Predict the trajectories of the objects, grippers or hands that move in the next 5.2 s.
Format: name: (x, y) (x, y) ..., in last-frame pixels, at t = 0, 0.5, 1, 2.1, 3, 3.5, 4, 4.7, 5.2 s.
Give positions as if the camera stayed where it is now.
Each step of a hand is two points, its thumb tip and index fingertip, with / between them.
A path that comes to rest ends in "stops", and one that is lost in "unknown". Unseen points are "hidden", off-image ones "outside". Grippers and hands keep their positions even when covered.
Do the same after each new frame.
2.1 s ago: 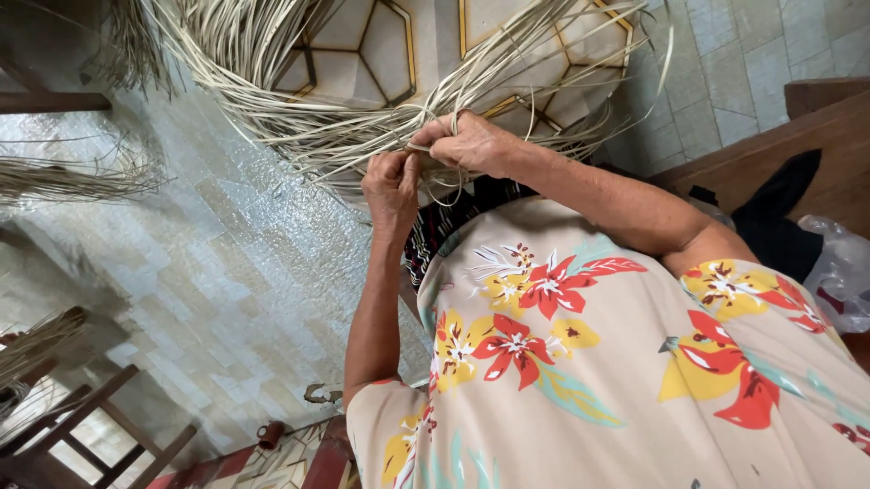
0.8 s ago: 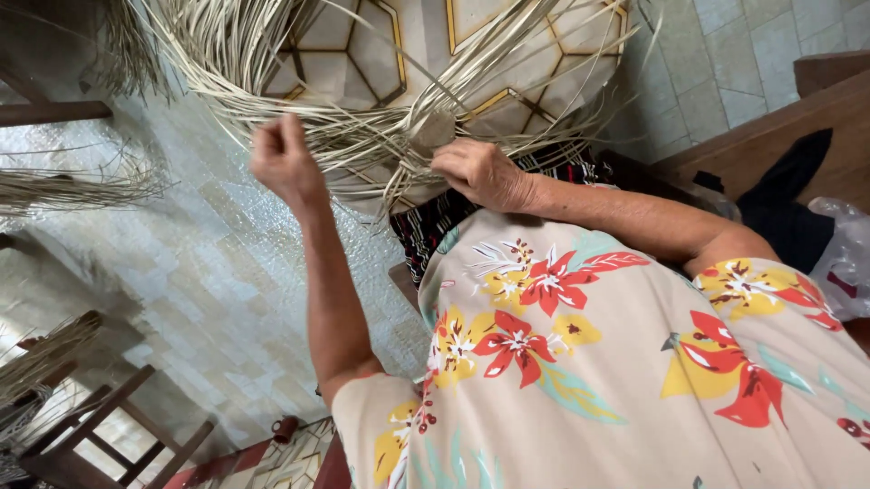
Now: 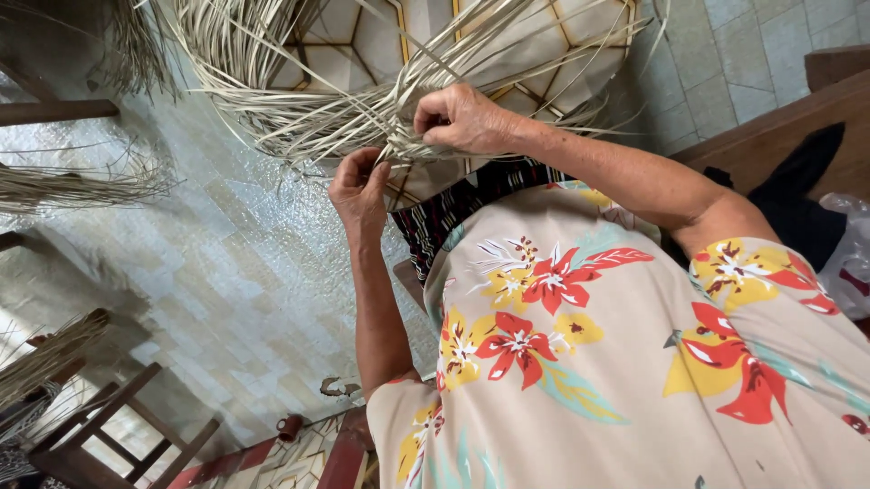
left hand: (388, 162)/(379, 150) (393, 153)/(383, 149) (392, 146)/(392, 159) (401, 147)/(385, 149) (399, 145)/(408, 161) (432, 170)/(421, 164) (408, 169)/(406, 165) (406, 164)/(403, 161) (406, 162)/(412, 160)
right hand: (429, 136)/(424, 138) (437, 160)/(427, 157) (435, 171)/(426, 166) (401, 148)/(385, 142) (382, 150)/(338, 84) (435, 172)/(434, 160) (432, 175)/(427, 166) (395, 159)/(398, 156) (403, 184)/(412, 180)

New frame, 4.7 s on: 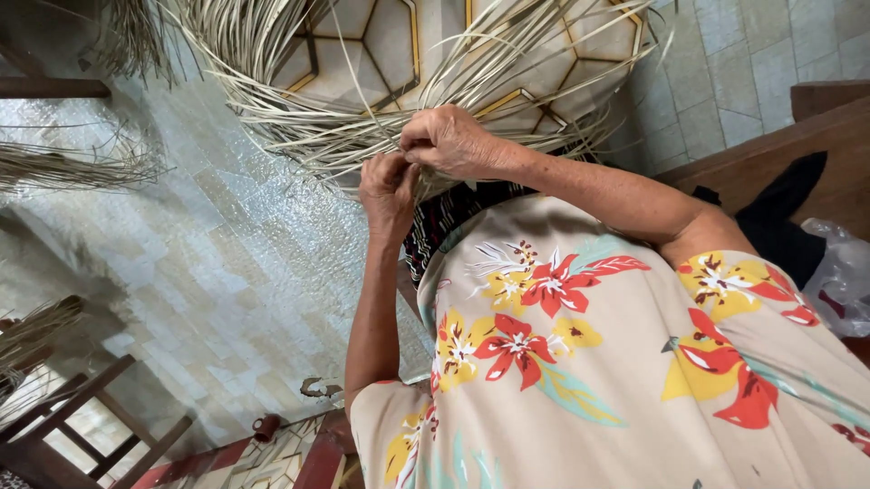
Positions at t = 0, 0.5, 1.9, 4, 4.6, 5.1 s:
left hand: (415, 164)/(412, 161) (416, 163)/(421, 162) (424, 161)/(424, 167) (430, 162)/(428, 170) (426, 158)/(420, 155) (405, 142)/(415, 161)
right hand: (405, 159)/(408, 156) (414, 183)/(423, 180) (423, 161)/(418, 153) unknown

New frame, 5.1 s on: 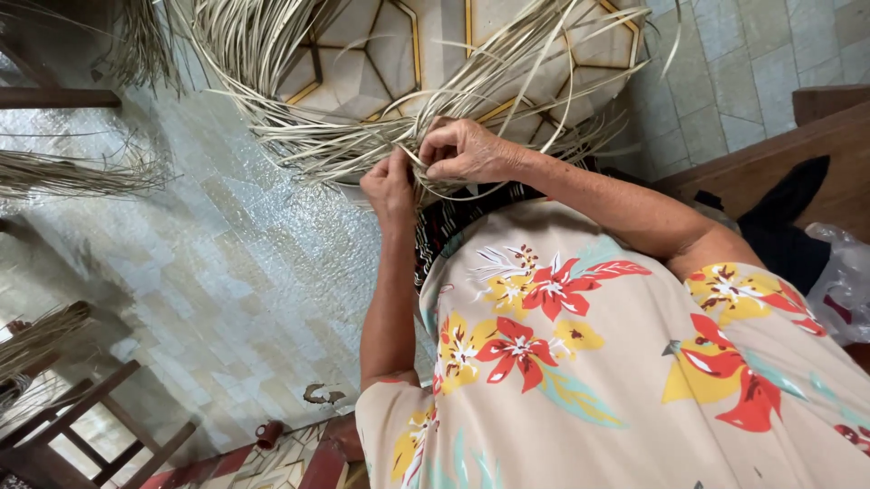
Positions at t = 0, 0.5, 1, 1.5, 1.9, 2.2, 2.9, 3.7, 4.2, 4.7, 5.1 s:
left hand: (405, 149)/(414, 168) (392, 178)/(394, 167) (303, 185)/(252, 212) (408, 174)/(404, 171) (409, 172)/(409, 173) (407, 173)/(410, 171) (413, 174)/(417, 168) (417, 171)/(419, 169) stops
right hand: (427, 178)/(424, 168) (418, 174)/(415, 171) (421, 191)/(441, 172) (436, 190)/(444, 190) (420, 180)/(423, 176) (401, 163)/(400, 165) (410, 188)/(411, 189) (433, 173)/(429, 172) (414, 158)/(419, 156) (418, 186)/(443, 180) (438, 176)/(441, 180)

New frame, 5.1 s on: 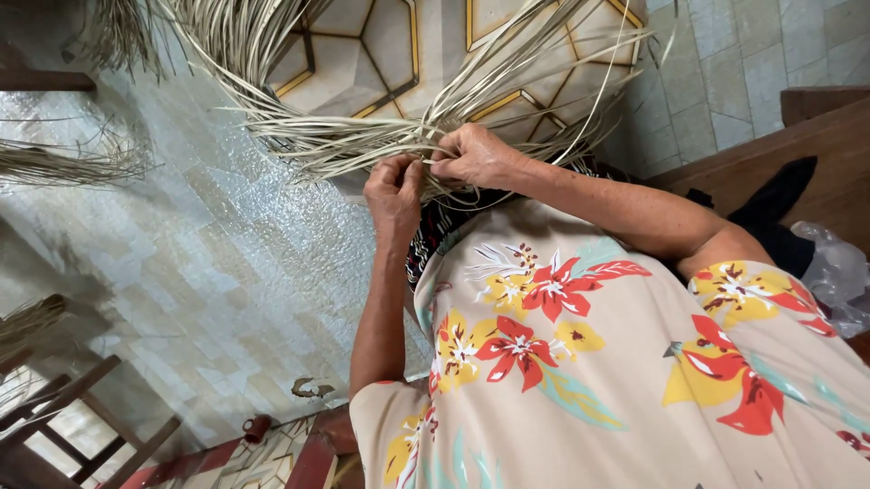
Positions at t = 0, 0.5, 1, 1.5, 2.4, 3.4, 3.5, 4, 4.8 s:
left hand: (416, 160)/(415, 157) (419, 166)/(420, 172) (418, 158)/(421, 167) (417, 155)/(415, 155) (394, 168)/(401, 184) (414, 176)/(409, 173) (411, 176)/(408, 169) (411, 177)/(413, 173) (406, 166)/(418, 172)
right hand: (436, 170)/(438, 174) (427, 131)/(410, 135) (431, 163)/(419, 165) (428, 151)/(413, 148) (419, 148)/(393, 105) (432, 185)/(438, 181) (432, 186)/(437, 182) (407, 171)/(404, 162) (423, 185)/(420, 182)

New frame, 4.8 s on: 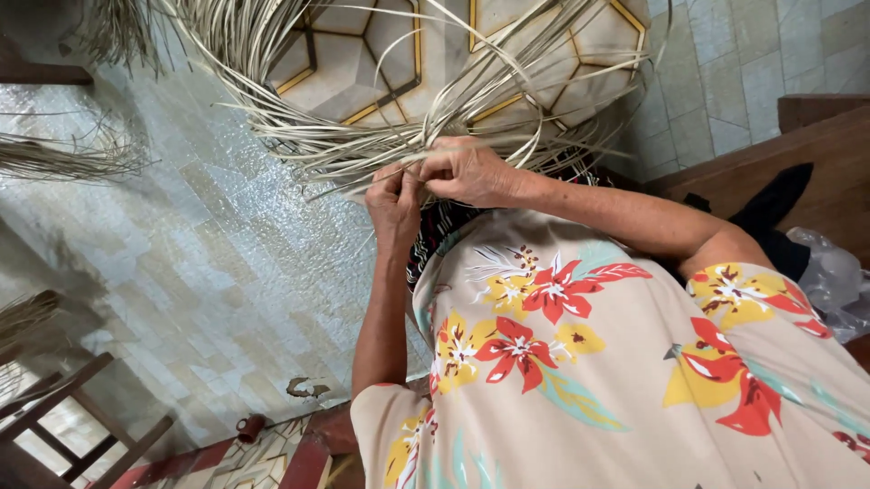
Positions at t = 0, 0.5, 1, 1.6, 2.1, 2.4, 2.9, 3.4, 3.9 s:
left hand: (408, 166)/(420, 172) (420, 165)/(420, 163) (424, 169)/(422, 171) (423, 168)/(419, 162) (424, 163)/(423, 166) (427, 168)/(427, 168) (426, 168)/(423, 168) (412, 152)/(414, 156) (408, 160)/(413, 160)
right hand: (424, 184)/(422, 181) (440, 175)/(453, 181) (433, 163)/(410, 163) (419, 169)/(413, 154) (433, 174)/(443, 168) (437, 171)/(452, 184) (432, 161)/(424, 163) (416, 149)/(423, 141) (419, 156)/(417, 151)

